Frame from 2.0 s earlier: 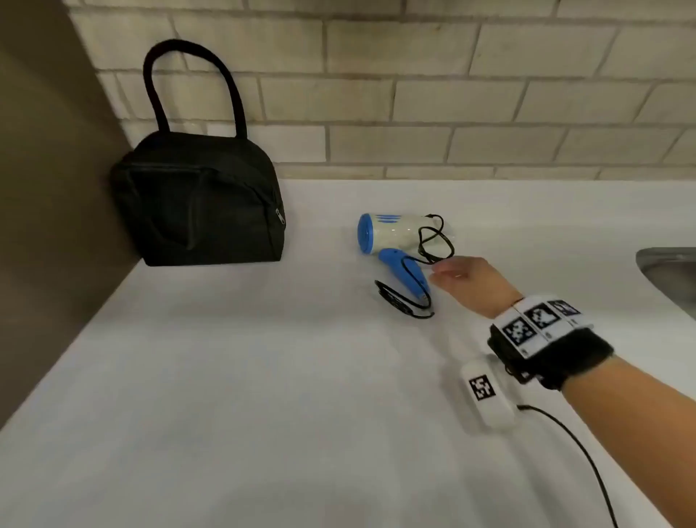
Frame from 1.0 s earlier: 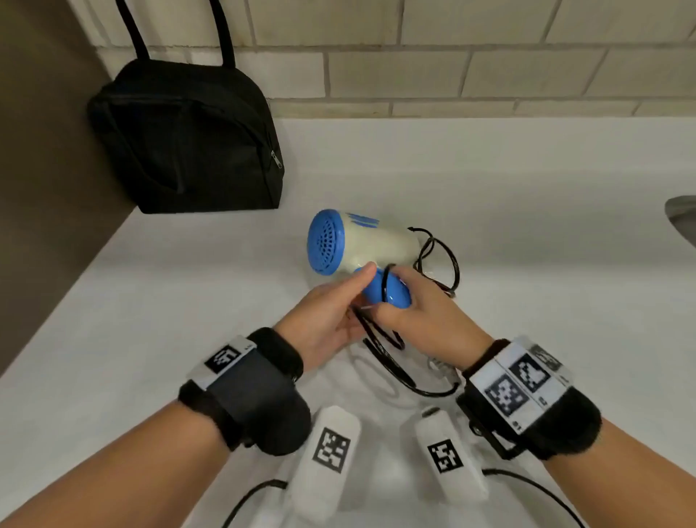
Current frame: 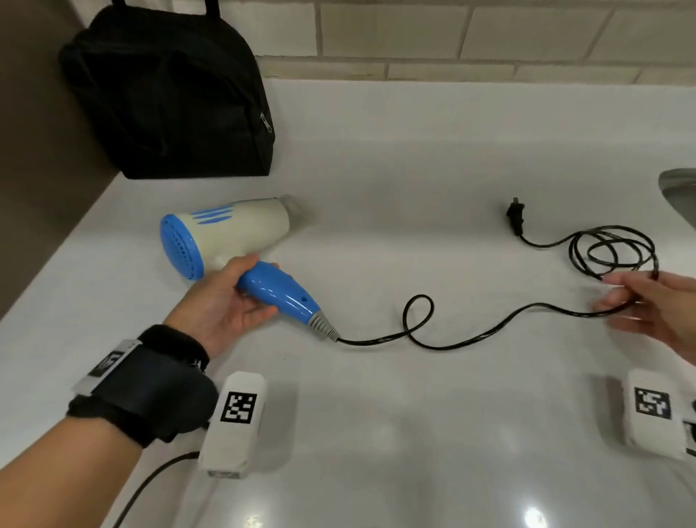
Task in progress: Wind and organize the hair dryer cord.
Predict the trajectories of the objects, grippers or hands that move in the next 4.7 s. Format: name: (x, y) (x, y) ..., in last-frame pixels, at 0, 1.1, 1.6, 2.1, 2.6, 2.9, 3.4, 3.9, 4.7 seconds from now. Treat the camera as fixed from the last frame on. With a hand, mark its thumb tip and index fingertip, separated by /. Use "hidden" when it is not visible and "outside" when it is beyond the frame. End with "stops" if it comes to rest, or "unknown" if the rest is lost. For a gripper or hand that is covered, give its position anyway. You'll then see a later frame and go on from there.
white and blue hair dryer: (231, 242) (223, 251) hidden hidden hidden hidden (203, 242) (129, 230) (129, 230)
black hair dryer power cord: (538, 306) (412, 341) (390, 235) hidden hidden hidden (410, 282) (218, 298) (232, 351)
left hand: (261, 250)/(277, 263) (359, 313)/(359, 334) unknown
right hand: (623, 259)/(611, 270) (411, 326)/(425, 347) (610, 236)/(599, 236) unknown

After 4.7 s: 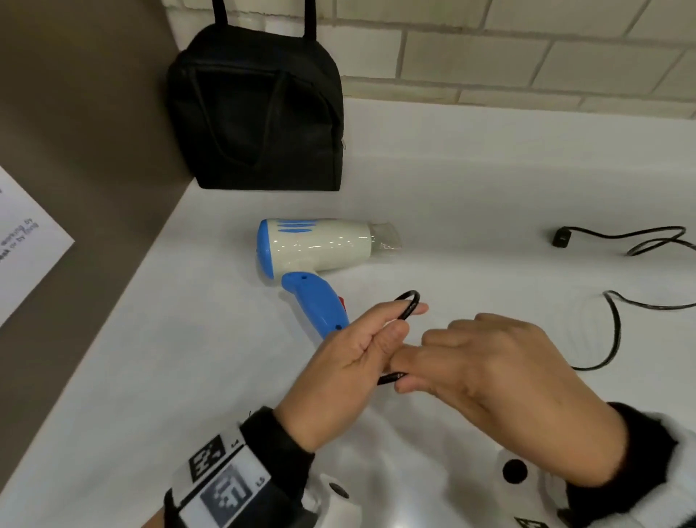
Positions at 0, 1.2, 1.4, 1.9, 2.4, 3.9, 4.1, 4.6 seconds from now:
black hair dryer power cord: (400, 376) (427, 254) (400, 236) (361, 307) (360, 366) (354, 295) (360, 295) (386, 336)
left hand: (408, 323)/(442, 308) (405, 347)/(400, 377) (420, 336)/(432, 364) (357, 242)/(389, 221) (378, 281)/(388, 232) (313, 262)/(314, 315) (322, 258)/(336, 312) (393, 296)/(399, 345)
right hand: (394, 368)/(401, 384) (448, 230)/(425, 227) (400, 207)/(395, 210) (367, 336)/(360, 341) (370, 394)/(405, 413) (417, 285)/(412, 306) (393, 321)/(390, 325) (386, 386)/(401, 380)

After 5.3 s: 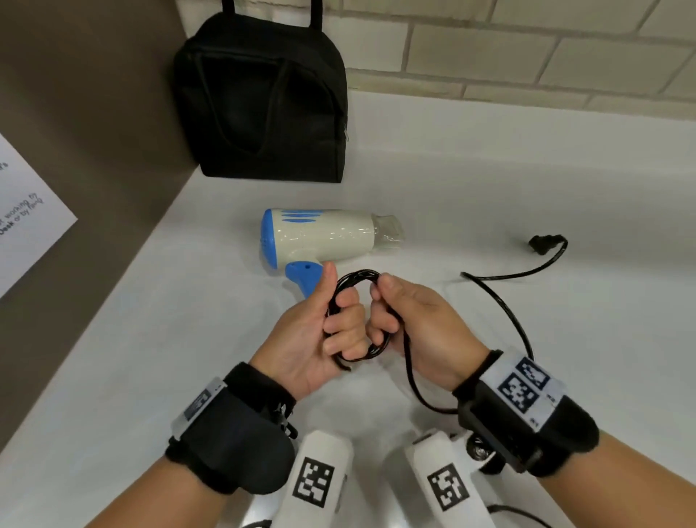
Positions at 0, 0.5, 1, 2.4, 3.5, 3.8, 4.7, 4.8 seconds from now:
black hair dryer power cord: (362, 316) (358, 323) (361, 326) (398, 318) (364, 259) (383, 277) (381, 312) (375, 308)
left hand: (329, 259)/(344, 305) (328, 275)/(332, 312) (342, 279)/(322, 317) (377, 260)/(349, 330) (350, 224)/(351, 297) (394, 266)/(389, 308) (370, 266)/(324, 313) (348, 261)/(321, 312)
right hand: (377, 275)/(371, 304) (366, 288)/(355, 307) (364, 294)/(364, 316) (373, 287)/(357, 270) (351, 332)/(356, 325) (352, 344)/(348, 341) (357, 318)/(344, 274) (362, 299)/(349, 285)

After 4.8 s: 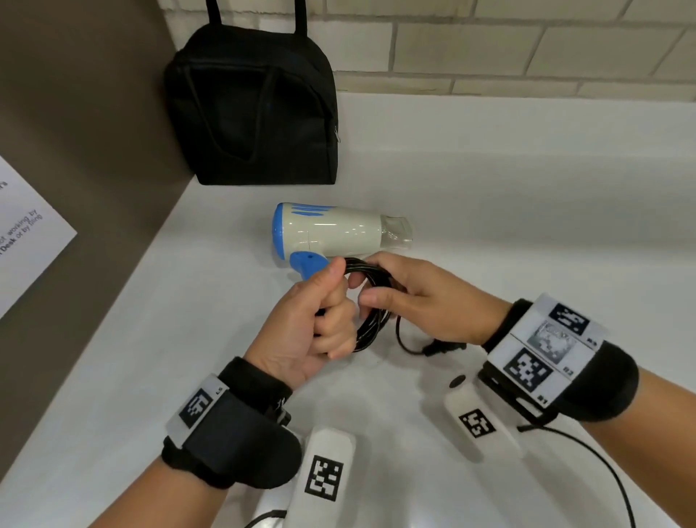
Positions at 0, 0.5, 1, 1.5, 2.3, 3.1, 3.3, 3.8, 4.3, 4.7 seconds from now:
black hair dryer power cord: (368, 304) (353, 306) (341, 294) (343, 294) (367, 303) (369, 295) (366, 293) (369, 291) (377, 308) (378, 310)
left hand: (338, 260)/(314, 310) (356, 263)/(368, 288) (309, 242)/(294, 285) (310, 240)/(302, 288) (357, 250)/(343, 298) (331, 234)/(326, 286) (331, 234)/(325, 289) (338, 250)/(346, 300) (363, 268)/(365, 312) (370, 274)/(364, 319)
right hand: (354, 296)/(342, 283) (360, 266)/(353, 278) (355, 344)/(340, 309) (362, 344)/(366, 342) (342, 375)/(350, 369) (369, 311)/(359, 302) (387, 291)/(357, 297) (364, 315)/(360, 284) (366, 315)/(363, 313) (366, 331)/(360, 329)

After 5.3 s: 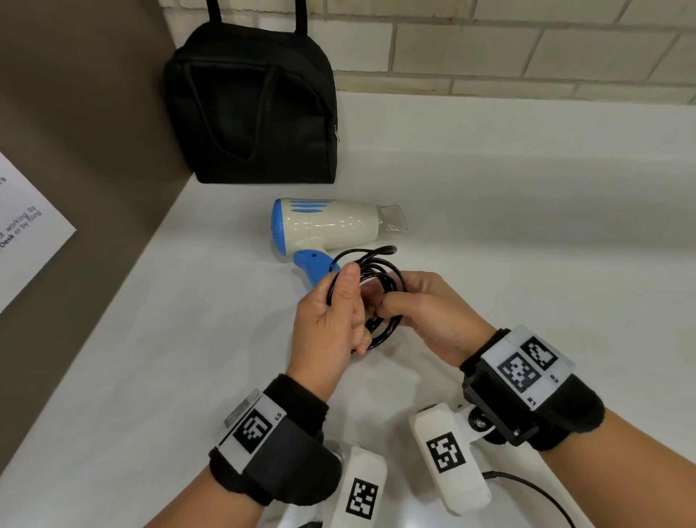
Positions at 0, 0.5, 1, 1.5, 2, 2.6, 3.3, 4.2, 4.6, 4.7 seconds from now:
left hand: (359, 269)/(356, 310) (353, 269)/(357, 308) (342, 263)/(349, 303) (334, 258)/(348, 296) (336, 242)/(348, 281) (369, 268)/(367, 308) (386, 274)/(355, 318) (366, 274)/(363, 323) (369, 270)/(359, 310) (370, 268)/(358, 305)
right hand: (370, 313)/(362, 303) (374, 309)/(365, 309) (373, 314)/(359, 290) (362, 324)/(345, 292) (371, 299)/(367, 276) (360, 153)/(364, 127) (370, 280)/(373, 273) (358, 268)/(354, 270) (374, 250)/(345, 290) (362, 294)/(357, 295)

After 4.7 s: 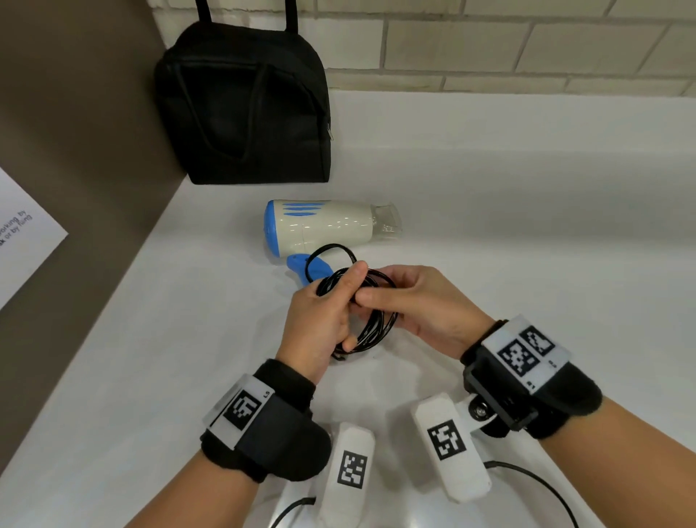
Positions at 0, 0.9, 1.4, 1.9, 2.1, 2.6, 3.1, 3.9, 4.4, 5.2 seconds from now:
left hand: (364, 265)/(353, 302) (365, 292)/(369, 294) (368, 287)/(375, 296) (365, 294)/(368, 294) (374, 298)/(377, 295) (369, 296)/(375, 289) (373, 301)/(377, 295) (378, 285)/(373, 284) (370, 267)/(375, 269) (366, 260)/(381, 276)
right hand: (357, 291)/(351, 292) (372, 280)/(364, 285) (375, 282)/(384, 269) (369, 290)/(365, 286) (366, 298)/(368, 296) (365, 294)/(359, 299) (365, 296)/(366, 298) (374, 287)/(365, 302) (368, 286)/(375, 285) (396, 266)/(393, 262)

